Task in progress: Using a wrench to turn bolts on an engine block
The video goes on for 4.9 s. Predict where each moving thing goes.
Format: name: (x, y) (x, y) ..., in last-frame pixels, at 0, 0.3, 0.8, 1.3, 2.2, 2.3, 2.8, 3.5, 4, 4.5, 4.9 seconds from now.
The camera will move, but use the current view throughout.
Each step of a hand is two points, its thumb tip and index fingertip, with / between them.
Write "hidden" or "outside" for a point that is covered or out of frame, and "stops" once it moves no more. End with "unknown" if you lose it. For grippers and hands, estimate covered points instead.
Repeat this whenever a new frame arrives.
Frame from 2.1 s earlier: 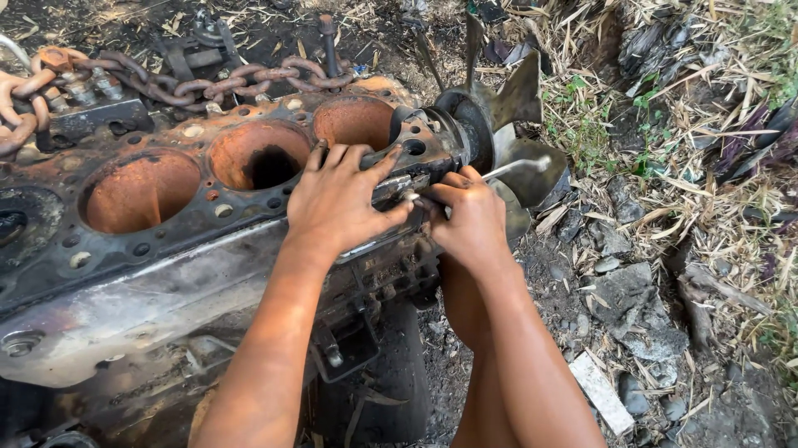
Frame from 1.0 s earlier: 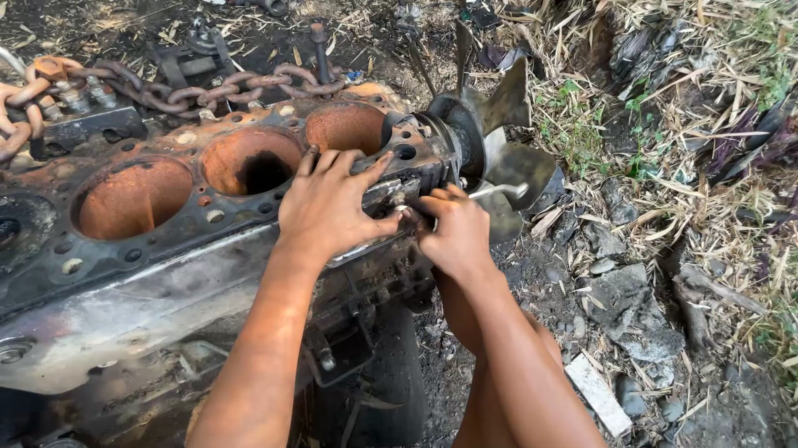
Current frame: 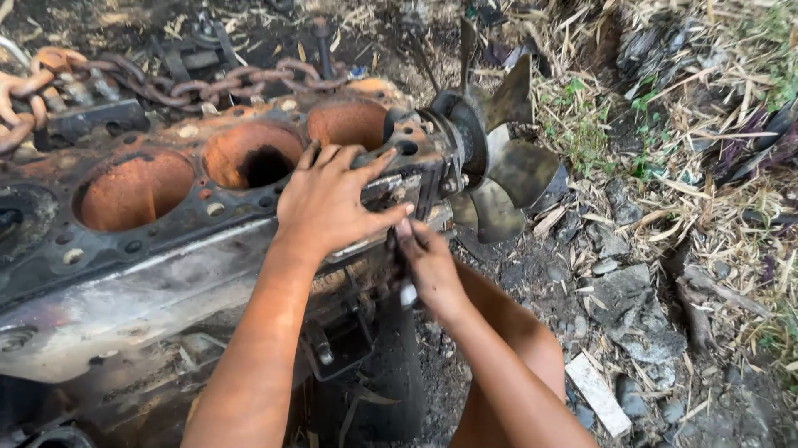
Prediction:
silver offset ring wrench: (407, 259) (462, 205) (355, 260) (409, 246) (360, 269) (366, 266) (374, 270) (448, 224) (407, 188) (339, 190) (365, 194)
left hand: (403, 210)/(391, 158) (394, 202)/(389, 156) (395, 198)/(385, 154) (384, 207)/(381, 160) (392, 207)/(380, 154) (391, 208)/(379, 152) (395, 209)/(381, 156) (376, 228)/(385, 155) (398, 219)/(390, 155) (397, 213)/(363, 172) (388, 200)/(367, 169)
right hand: (406, 227)/(391, 241) (413, 209)/(413, 207) (392, 211)/(350, 233) (403, 254)/(401, 253) (329, 320)/(323, 320) (339, 320)/(336, 319) (357, 310)/(355, 312) (490, 239)/(488, 219) (406, 185)/(410, 158) (327, 201)/(346, 169) (236, 224)/(282, 205)

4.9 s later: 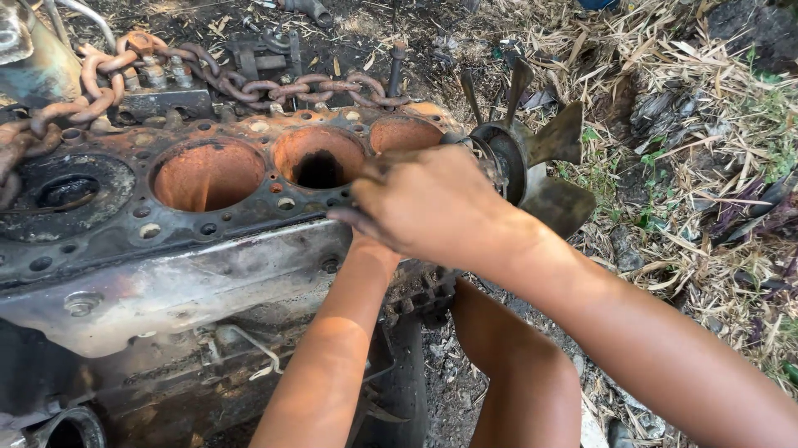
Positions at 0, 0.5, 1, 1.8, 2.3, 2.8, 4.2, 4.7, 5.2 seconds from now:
silver offset ring wrench: (453, 202) (472, 210) (518, 192) hidden hidden (503, 208) (479, 197) (518, 204) (512, 201)
left hand: (444, 213)/(425, 182) (454, 220)/(433, 180) (461, 225)/(448, 168) (452, 219)/(431, 183) (447, 220)/(440, 171) (453, 210)/(445, 157) (447, 217)/(446, 162) (453, 212)/(452, 166) (444, 225)/(448, 160)
right hand: (341, 209)/(381, 199) (415, 128)/(440, 138) (554, 140)/(584, 170) (393, 180)/(407, 193) (376, 203)/(386, 206) (542, 178)/(550, 206) (510, 110)/(516, 115) (554, 173)/(572, 205) (560, 151)/(579, 187)

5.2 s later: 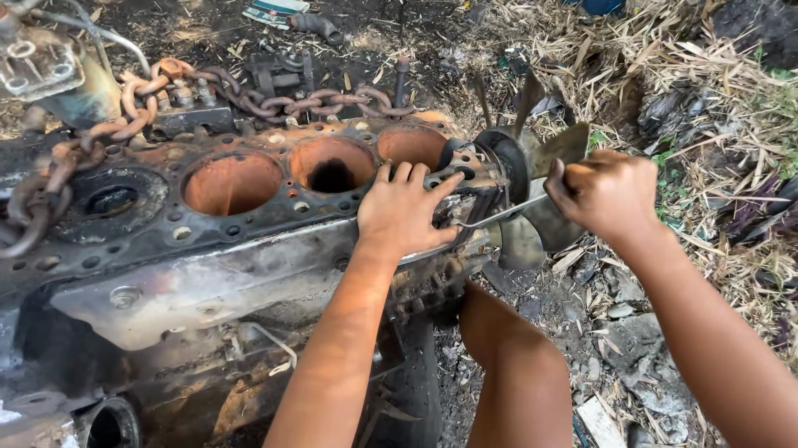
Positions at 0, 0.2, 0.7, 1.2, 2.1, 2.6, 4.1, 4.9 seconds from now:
silver offset ring wrench: (517, 208) (500, 203) (487, 219) (475, 232) (506, 228) hidden hidden (473, 231)
left hand: (452, 231)/(454, 170) (454, 232)/(457, 173) (462, 224)/(435, 194) (456, 224)/(441, 193) (464, 239)/(461, 183) (437, 231)/(427, 199) (428, 207)/(419, 194) (451, 229)/(437, 193)
right hand: (562, 159)/(581, 193) (528, 141)/(567, 176) (472, 161)/(481, 176) (483, 170)/(495, 182) (523, 206)/(540, 224) (457, 193)/(463, 199) (430, 165)/(440, 178) (442, 151)/(456, 153)

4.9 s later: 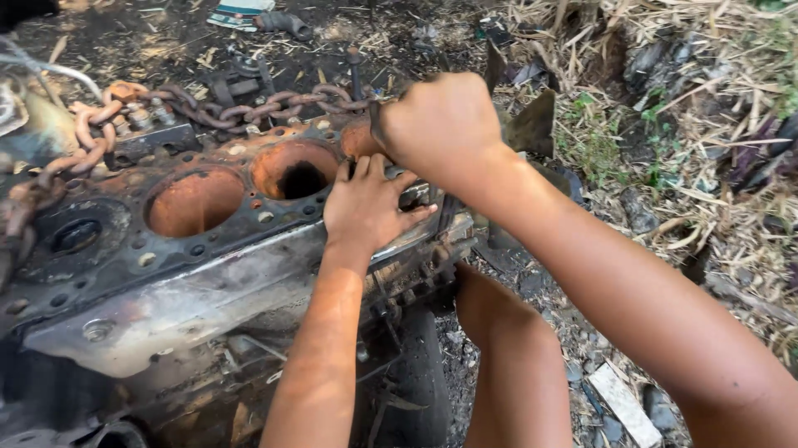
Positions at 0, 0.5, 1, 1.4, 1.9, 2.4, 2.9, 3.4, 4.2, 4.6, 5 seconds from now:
silver offset ring wrench: (445, 209) (428, 175) (430, 175) (445, 180) hidden hidden hidden (484, 151) (331, 243) (346, 233) (372, 253)
left hand: (430, 210)/(412, 175) (444, 130)/(448, 83) (529, 83)/(519, 90) (515, 91)/(476, 121) (550, 96)/(531, 107) (580, 115)/(566, 111) (563, 116)/(557, 112) (292, 191)/(275, 173) (304, 279)/(247, 189) (304, 269)/(244, 189) (304, 268)/(241, 189)
right hand: (401, 131)/(415, 130) (420, 197)/(479, 153) (412, 216)/(493, 147) (417, 216)/(469, 157) (426, 184)/(456, 147) (465, 162)/(474, 140) (477, 163)/(476, 143) (481, 165)/(475, 148) (329, 245)/(324, 236) (348, 234)/(347, 217) (405, 245)/(402, 240)

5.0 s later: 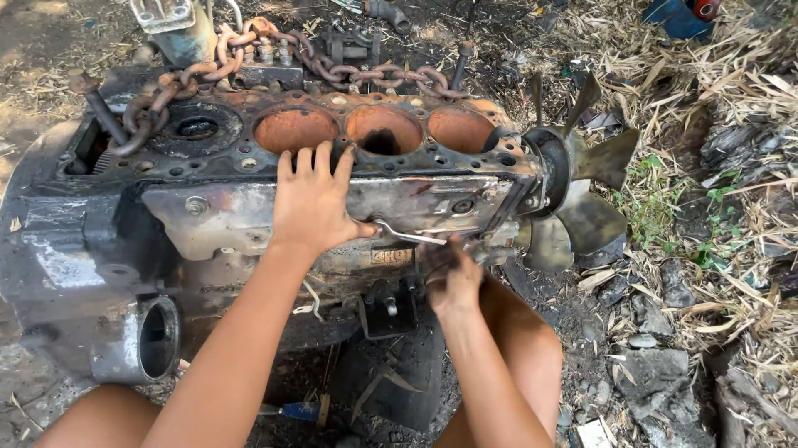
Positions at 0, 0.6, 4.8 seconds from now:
left hand: (370, 229)/(349, 147) (369, 234)/(349, 146) (374, 183)/(371, 158)
right hand: (459, 241)/(455, 237) (450, 237)/(437, 242) unknown

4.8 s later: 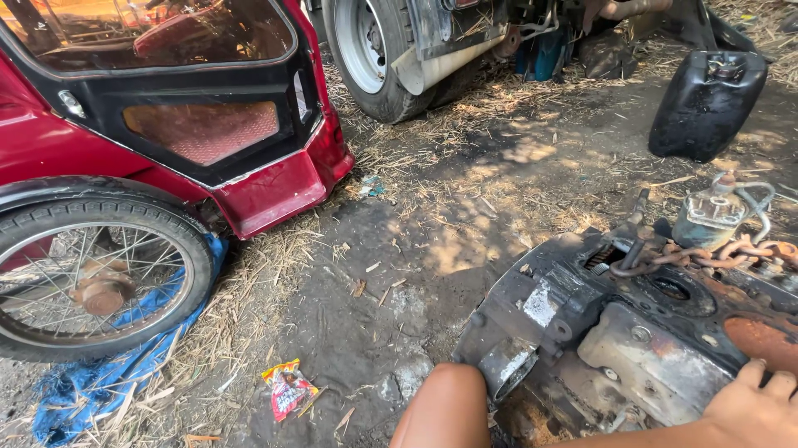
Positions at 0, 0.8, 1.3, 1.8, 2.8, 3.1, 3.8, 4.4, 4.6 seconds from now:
left hand: (783, 444)/(797, 417) (780, 440)/(796, 412) outside outside outside outside outside outside outside

